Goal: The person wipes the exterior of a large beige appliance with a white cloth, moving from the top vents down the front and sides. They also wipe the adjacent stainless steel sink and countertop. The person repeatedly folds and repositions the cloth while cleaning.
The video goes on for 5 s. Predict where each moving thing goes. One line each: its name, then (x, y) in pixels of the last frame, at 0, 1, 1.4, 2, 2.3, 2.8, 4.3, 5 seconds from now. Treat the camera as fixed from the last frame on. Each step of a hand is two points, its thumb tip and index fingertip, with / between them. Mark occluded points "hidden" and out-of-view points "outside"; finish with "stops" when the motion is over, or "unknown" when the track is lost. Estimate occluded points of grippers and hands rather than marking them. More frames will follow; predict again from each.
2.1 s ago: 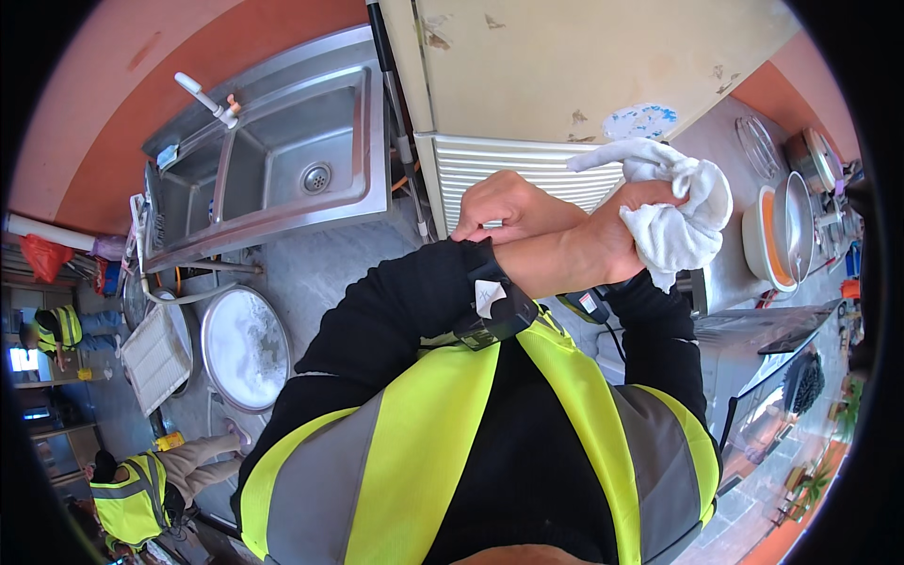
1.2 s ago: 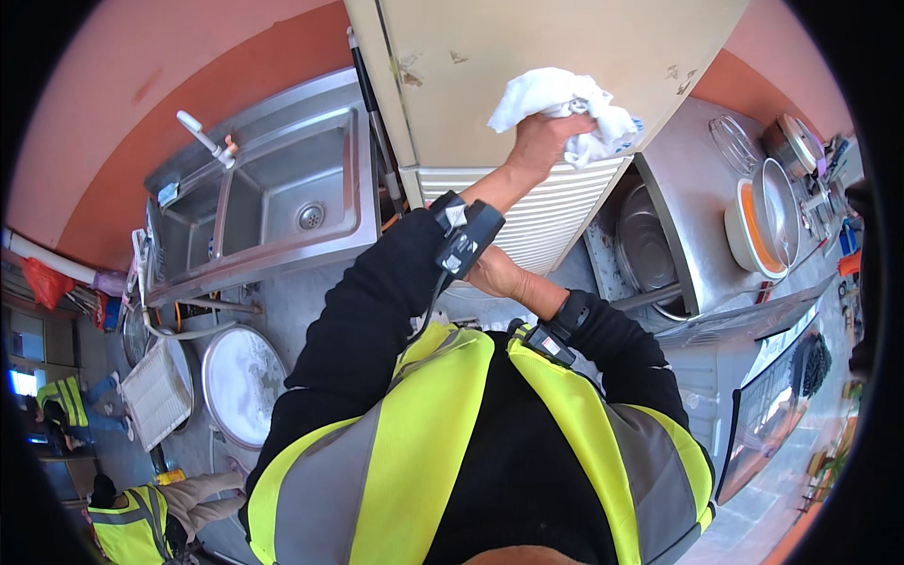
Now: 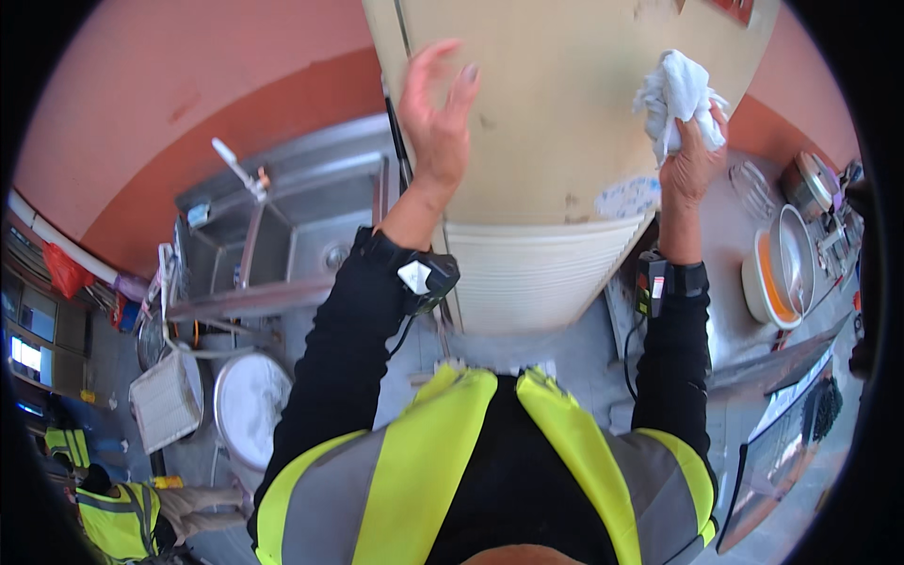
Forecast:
white cloth: (679, 99) outside hidden hidden hidden hidden hidden hidden
left hand: (465, 73)/(455, 52) (410, 41)/(375, 20) (418, 42)/(384, 15) (419, 44)/(385, 19) (413, 45)/(380, 21) (403, 48)/(372, 25) stops
right hand: (682, 110)/(705, 98) (414, 16)/outside unknown

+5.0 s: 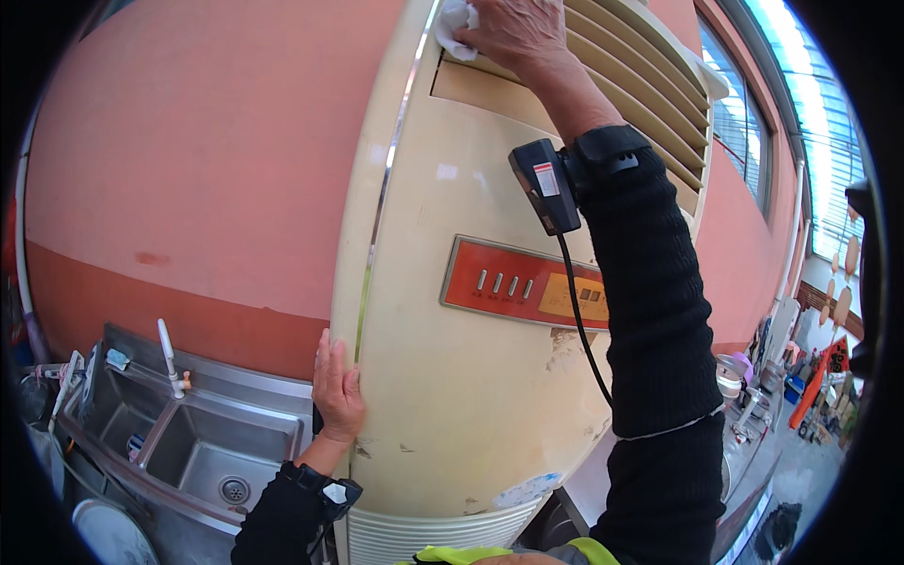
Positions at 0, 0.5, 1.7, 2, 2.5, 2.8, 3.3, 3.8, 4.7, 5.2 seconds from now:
white cloth: (456, 27) (493, 35) (502, 39) (470, 45) (564, 64) (615, 94) (688, 143) (698, 134) (483, 25) outside
left hand: (354, 367)/(336, 340) (350, 369)/(334, 341) (354, 370)/(338, 342) (355, 369)/(339, 342) (351, 371)/(336, 343) (345, 372)/(330, 344) (337, 372)/(319, 345) (335, 372)/(318, 345) (354, 371)/(338, 345) (357, 371)/(341, 346)
right hand: (470, 22)/(486, 9) (543, 39)/(546, 19) (503, 7)/outside (473, 26)/(481, 4) (561, 54)/(563, 41) (611, 85)/(612, 69) (686, 152)/(688, 129) (691, 132)/(711, 106) outside outside

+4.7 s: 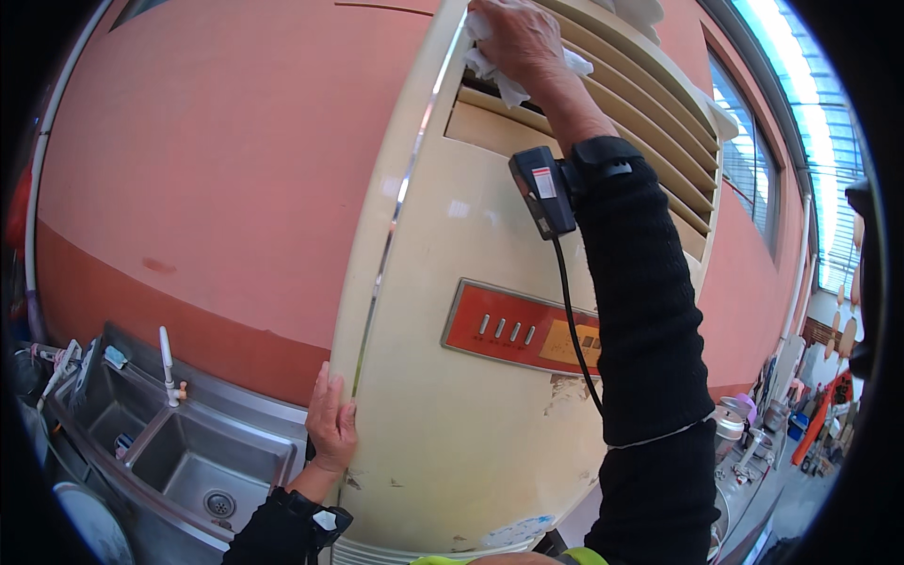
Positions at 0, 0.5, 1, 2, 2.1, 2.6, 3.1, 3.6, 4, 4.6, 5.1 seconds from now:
white cloth: (500, 66) (505, 29) (664, 141) (564, 59) (518, 41) (472, 5) (387, 168) (376, 240) (358, 446) outside outside
left hand: (352, 403)/(338, 376) (355, 403)/(340, 378) (340, 404)/(327, 377) (348, 404)/(334, 378) (351, 403)/(336, 377) (361, 404)/(348, 380) (364, 415)/(347, 382) (356, 420)/(344, 384) outside unknown
right hand: (483, 28)/(482, 14) (527, 29)/(531, 9) (694, 137)/(690, 121) (579, 33)/(567, 12) (542, 16)/outside outside (404, 112)/(382, 100) (383, 219)/(355, 206) (356, 454)/(336, 443) outside outside

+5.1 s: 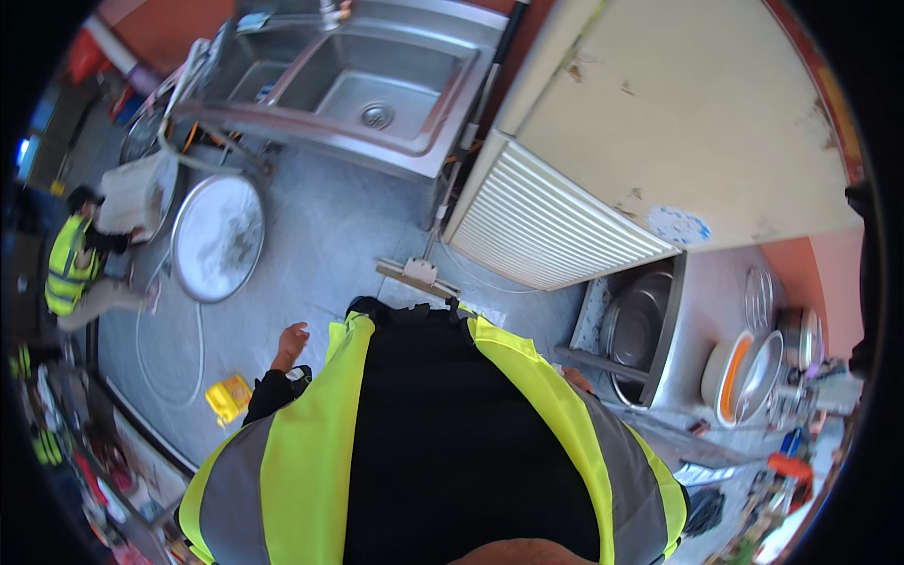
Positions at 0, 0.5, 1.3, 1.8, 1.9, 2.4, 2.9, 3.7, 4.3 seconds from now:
white cloth: (484, 305) (466, 356) (438, 343) (454, 303) (467, 269) (440, 95) (486, 14) hidden (574, 52)
left hand: (307, 336)/(308, 327) (288, 277)/(295, 268) (273, 284)/(278, 277) (270, 259)/(278, 250) (278, 238)/(290, 227) (405, 139)/(440, 70) outside unknown
right hand: (548, 381)/(546, 374) (458, 372)/(467, 363) (437, 353)/(447, 340) (476, 296)/(471, 290) (495, 266)/(481, 253) (476, 92)/(455, 76) (480, 54)/(502, 25) (588, 21)/outside (509, 336)/(528, 327)

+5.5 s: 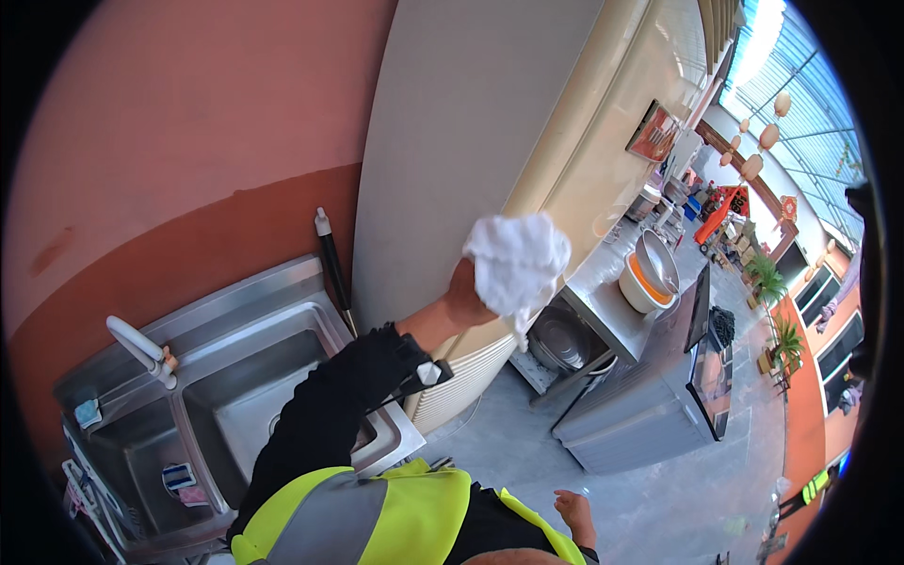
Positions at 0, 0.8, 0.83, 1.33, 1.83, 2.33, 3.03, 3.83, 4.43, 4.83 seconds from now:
white cloth: (517, 263) (444, 271) (440, 283) (478, 209) (430, 69) (375, 244) (386, 299) (401, 283) (397, 284) (414, 257)
left hand: (525, 274)/(533, 243) (478, 286)/(445, 238) (472, 295)/(439, 251) (510, 233)/(490, 187) (457, 64)/(433, 45) (374, 218)/(366, 217) (371, 279)/(372, 276) (407, 272)/(386, 268) (413, 288)/(390, 266) (430, 268)/(411, 246)
right hand: (555, 505)/(556, 493) (547, 489)/(546, 477) (547, 484)/(546, 471) (556, 291)/(551, 256) (508, 148)/(531, 97) (516, 149)/(526, 112) (542, 149)/(535, 124) (542, 153)/(537, 127) (554, 155)/(542, 126) (554, 155)/(545, 130)

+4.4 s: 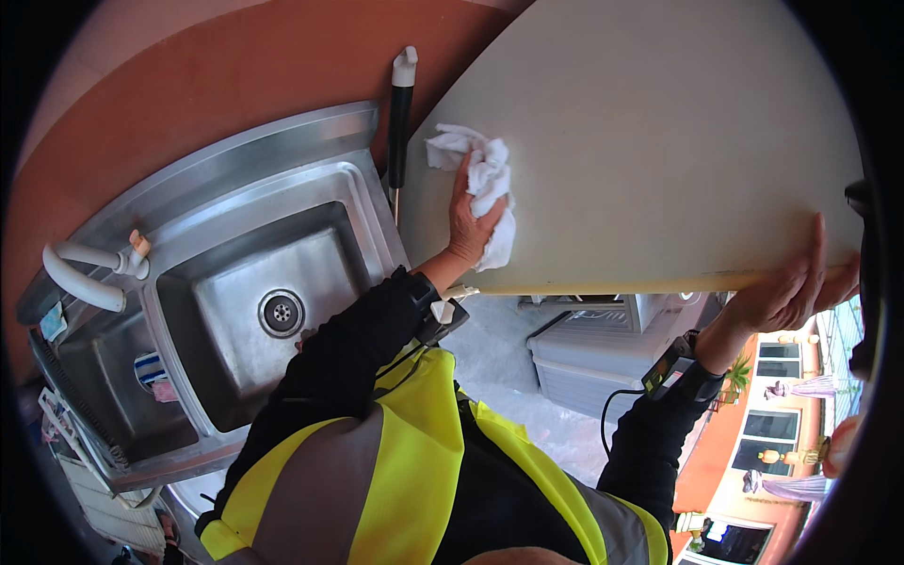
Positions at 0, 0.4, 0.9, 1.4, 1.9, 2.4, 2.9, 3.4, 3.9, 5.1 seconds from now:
white cloth: (483, 184) (528, 166) (486, 196) (495, 207) (493, 217) (494, 228) (468, 129) (442, 154) (436, 171) (444, 168)
left hand: (503, 197)/(481, 156) (542, 189)/(531, 151) (496, 201)/(490, 174) (501, 205)/(507, 175) (501, 222)/(505, 192) (501, 236)/(504, 205) (486, 135)/(470, 110) (435, 128)/(428, 125) (422, 162)/(430, 156) (443, 140)/(438, 131)

